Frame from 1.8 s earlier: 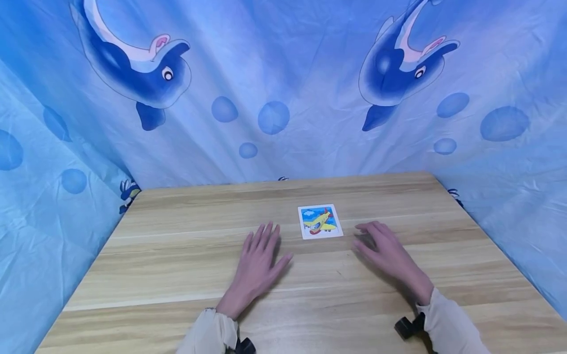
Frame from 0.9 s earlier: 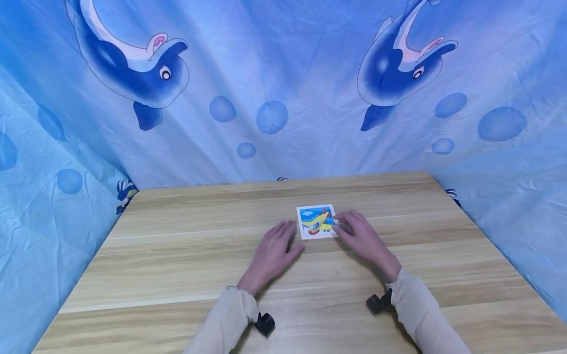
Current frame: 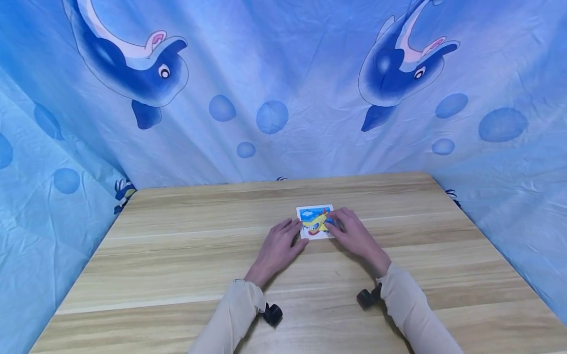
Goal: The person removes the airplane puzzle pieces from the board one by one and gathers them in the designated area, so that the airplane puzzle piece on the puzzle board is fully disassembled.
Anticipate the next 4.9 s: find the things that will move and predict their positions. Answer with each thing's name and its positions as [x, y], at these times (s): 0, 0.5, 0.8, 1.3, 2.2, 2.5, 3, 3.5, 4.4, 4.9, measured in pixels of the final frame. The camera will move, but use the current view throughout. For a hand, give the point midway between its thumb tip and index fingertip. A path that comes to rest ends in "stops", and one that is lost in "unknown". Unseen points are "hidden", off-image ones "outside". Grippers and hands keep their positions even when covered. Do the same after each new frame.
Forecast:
right hand: [322, 223] [317, 220] [313, 218] [306, 217] [299, 215] [298, 215] stops

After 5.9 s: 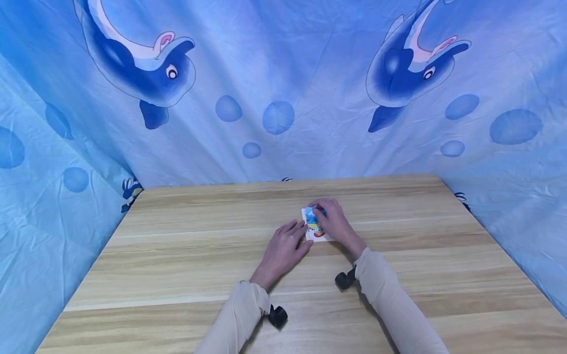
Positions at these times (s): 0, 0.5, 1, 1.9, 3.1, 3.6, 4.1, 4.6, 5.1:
blue puzzle piece with white cloud: [311, 215] [321, 213] [341, 213] [359, 215] stops
right hand: [307, 209] [319, 209] [339, 209] [356, 213] [356, 214] [360, 211] [347, 210] [329, 211] [317, 215]

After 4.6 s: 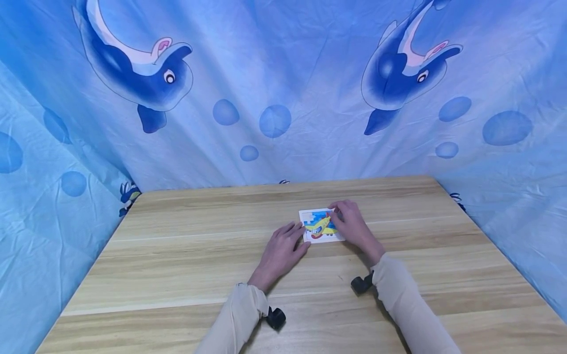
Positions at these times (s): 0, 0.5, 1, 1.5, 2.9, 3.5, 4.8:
right hand: [326, 213] [314, 216] stops

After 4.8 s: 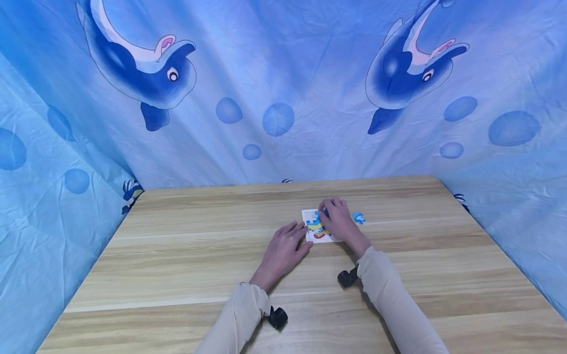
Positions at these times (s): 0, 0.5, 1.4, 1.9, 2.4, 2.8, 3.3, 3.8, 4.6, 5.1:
blue sky puzzle piece: [320, 214] [320, 214] [321, 213] [337, 211] [357, 212] [369, 214] [376, 216] stops
right hand: [315, 213] [317, 212] [318, 211] [336, 210] [358, 209] [372, 210] [377, 213] stops

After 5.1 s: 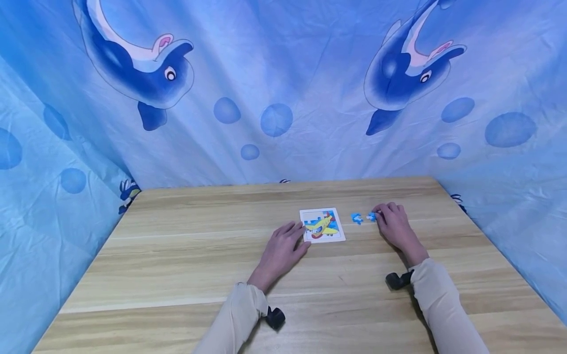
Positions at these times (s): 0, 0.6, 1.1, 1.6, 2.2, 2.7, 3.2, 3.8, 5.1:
puzzle piece with airplane tail: [330, 215] [330, 215] [330, 215] [330, 215] [330, 215] [329, 215] [329, 214] [328, 213] [351, 213]
right hand: [373, 214] [373, 215] [373, 209] [352, 210] [332, 213] [328, 214] [328, 213] [326, 210] [347, 209]

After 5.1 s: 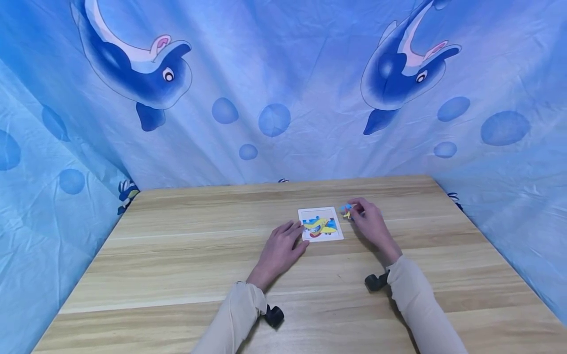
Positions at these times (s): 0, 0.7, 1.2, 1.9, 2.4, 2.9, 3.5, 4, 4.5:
puzzle piece with airplane tail: [348, 211] [367, 213] [378, 213] [390, 215] [391, 215] [392, 215] [392, 215] [389, 215] hidden
right hand: [345, 207] [365, 209] [378, 209] [391, 211] [390, 212] [389, 213] [389, 214] [387, 212] [365, 210]

